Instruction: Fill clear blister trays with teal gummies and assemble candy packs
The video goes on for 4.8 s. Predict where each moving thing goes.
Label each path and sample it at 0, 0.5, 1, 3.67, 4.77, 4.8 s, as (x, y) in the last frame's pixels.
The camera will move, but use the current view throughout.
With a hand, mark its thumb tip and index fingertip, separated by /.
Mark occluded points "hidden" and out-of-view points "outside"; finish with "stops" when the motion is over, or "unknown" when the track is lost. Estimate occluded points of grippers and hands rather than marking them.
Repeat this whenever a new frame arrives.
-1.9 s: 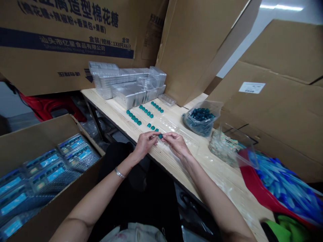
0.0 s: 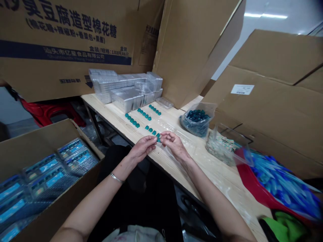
left hand: (157, 140)/(157, 139) (158, 140)/(159, 140) (156, 145)/(157, 147) (206, 124)/(203, 120) unknown
right hand: (161, 139)/(161, 135) (166, 140)/(163, 137) (163, 138)/(161, 141) (281, 217)/(268, 204) (208, 140)/(206, 138) (207, 140)/(205, 138)

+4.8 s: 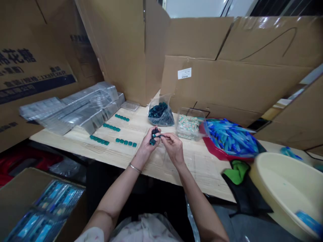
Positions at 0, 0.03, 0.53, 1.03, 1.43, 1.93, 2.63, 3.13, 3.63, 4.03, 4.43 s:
handful of teal gummies: (152, 137) (152, 137) (136, 148) (131, 150) (126, 153) (110, 156) (110, 149) (112, 148) (114, 147) stops
teal gummy: (159, 136) (158, 136) (144, 134) (135, 137) (130, 140) (127, 126) stops
teal gummy: hidden hidden hidden hidden hidden hidden hidden (119, 135) (121, 136) (126, 133) (131, 128)
right hand: (161, 137)/(161, 135) (160, 137)/(160, 135) (145, 136)/(149, 131) (137, 138)/(136, 133) (133, 140)/(132, 137) (128, 126)/(126, 126) (118, 133)/(117, 132) (119, 134)/(120, 132) (120, 133)/(121, 133) (125, 133)/(127, 132) (130, 128)/(131, 128)

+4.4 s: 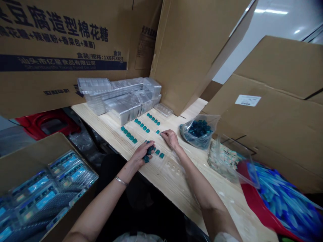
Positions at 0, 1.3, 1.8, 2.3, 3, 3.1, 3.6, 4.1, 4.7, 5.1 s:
handful of teal gummies: (149, 153) (153, 155) (153, 155) (153, 155) (157, 161) (157, 163) (153, 159) (152, 156) (157, 156) (161, 156)
teal gummy: hidden (161, 144) (163, 145) (163, 145) (165, 147) (166, 147) (165, 137) stops
left hand: (155, 142)/(154, 145) (160, 145)/(160, 144) (162, 146)/(162, 148) (161, 146)/(161, 149) (166, 148)/(165, 150) (167, 149)/(166, 150) (162, 147)/(163, 146) (159, 145)/(161, 145) (161, 142)/(162, 148) (166, 142)/(166, 147)
right hand: (161, 134)/(161, 134) (164, 145)/(163, 143) (166, 147)/(164, 142) (166, 145)/(164, 142) (166, 147)/(165, 146) (167, 147)/(166, 145) (168, 137)/(165, 139) (165, 137)/(163, 139) (163, 154)/(157, 150) (171, 147)/(169, 144)

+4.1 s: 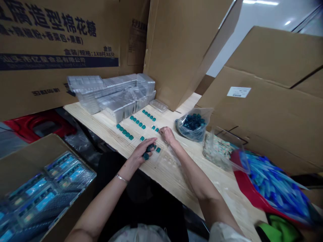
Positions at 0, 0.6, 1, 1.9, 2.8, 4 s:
handful of teal gummies: (148, 151) (153, 151) (157, 150) (157, 142) (150, 148) (156, 158)
teal gummy: hidden hidden (163, 141) (164, 141) (164, 134) (165, 135)
left hand: (154, 139)/(157, 139) (156, 136)/(157, 142) (160, 137)/(162, 141) (162, 142)/(162, 140) (153, 136)/(156, 138) (165, 143)/(164, 143)
right hand: (161, 132)/(159, 135) (159, 148)/(153, 144) (165, 141)/(164, 138) (167, 142)/(164, 139) (165, 134)/(162, 135) (168, 145)/(167, 141)

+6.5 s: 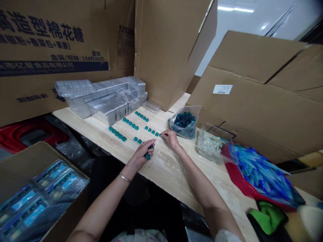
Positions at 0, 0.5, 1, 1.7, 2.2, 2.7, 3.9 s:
handful of teal gummies: (149, 153) (153, 148) (155, 148) (156, 140) (150, 151) (148, 149) (162, 147)
left hand: (156, 140)/(156, 141) (160, 136)/(159, 136) (162, 136)/(160, 136) (161, 139)/(162, 137) (159, 138)/(158, 139) (153, 136)/(155, 137) (171, 145)/(169, 145)
right hand: (161, 135)/(160, 136) (163, 133)/(162, 129) (164, 136)/(163, 132) (162, 137)/(162, 135) (163, 135)/(162, 134) (160, 136)/(159, 138) (174, 146)/(173, 144)

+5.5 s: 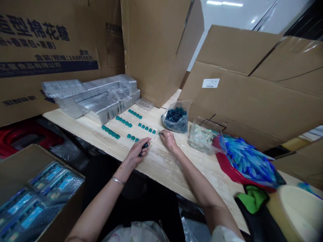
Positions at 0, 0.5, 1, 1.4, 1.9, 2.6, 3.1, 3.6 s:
handful of teal gummies: (144, 147) (144, 143) (147, 142) (150, 146) (153, 144) (151, 142) stops
left hand: (150, 138)/(151, 139) (146, 136)/(149, 136) (150, 133)/(150, 137) (158, 141)/(159, 142) (163, 145)/(160, 141) (157, 142)/(158, 139) stops
right hand: (162, 134)/(159, 133) (161, 135)/(158, 134) (148, 149)/(147, 147) (164, 140)/(162, 137) (163, 142)/(163, 139) (161, 146)/(158, 140) (161, 146)/(157, 142) (163, 145)/(161, 139)

